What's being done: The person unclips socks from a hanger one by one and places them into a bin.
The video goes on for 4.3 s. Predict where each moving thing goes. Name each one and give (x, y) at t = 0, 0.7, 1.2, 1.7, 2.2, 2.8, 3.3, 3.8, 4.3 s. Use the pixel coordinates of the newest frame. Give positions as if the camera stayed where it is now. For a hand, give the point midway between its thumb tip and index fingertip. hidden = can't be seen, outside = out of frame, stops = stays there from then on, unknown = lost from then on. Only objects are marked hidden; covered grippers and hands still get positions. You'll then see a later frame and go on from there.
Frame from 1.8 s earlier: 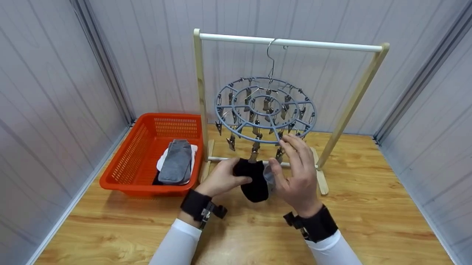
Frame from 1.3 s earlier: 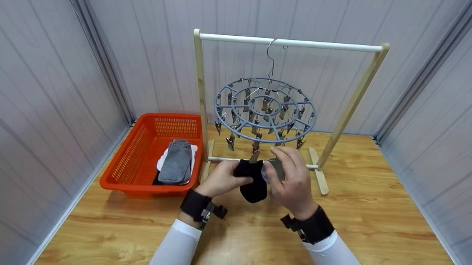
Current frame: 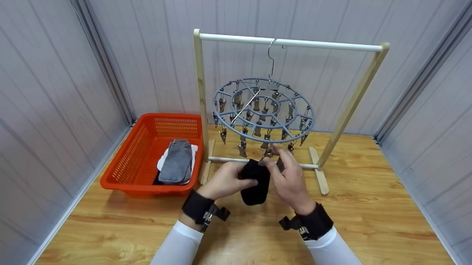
black sock: (255, 183) (255, 182) (255, 182) (253, 181) (249, 177) (244, 176) (238, 174) (227, 175) (215, 174)
left hand: (254, 178) (254, 178) (254, 177) (253, 176) (248, 172) (244, 171) (238, 168) (231, 167) (218, 164)
right hand: (266, 149) (265, 153) (264, 154) (266, 153) (268, 153) (266, 153) (275, 149) (284, 142) (281, 143)

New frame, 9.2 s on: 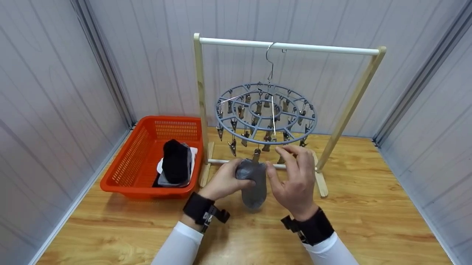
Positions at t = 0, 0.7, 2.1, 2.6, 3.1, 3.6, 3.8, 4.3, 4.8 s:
gray sock: (253, 183) (257, 189) (258, 191) (256, 193) (249, 193) (241, 189) (239, 190) (230, 187) (217, 177)
left hand: (250, 173) (258, 177) (259, 180) (258, 182) (249, 181) (243, 178) (241, 177) (232, 177) (216, 168)
right hand: (270, 153) (265, 154) (264, 157) (265, 157) (267, 156) (264, 156) (268, 154) (286, 147) (284, 144)

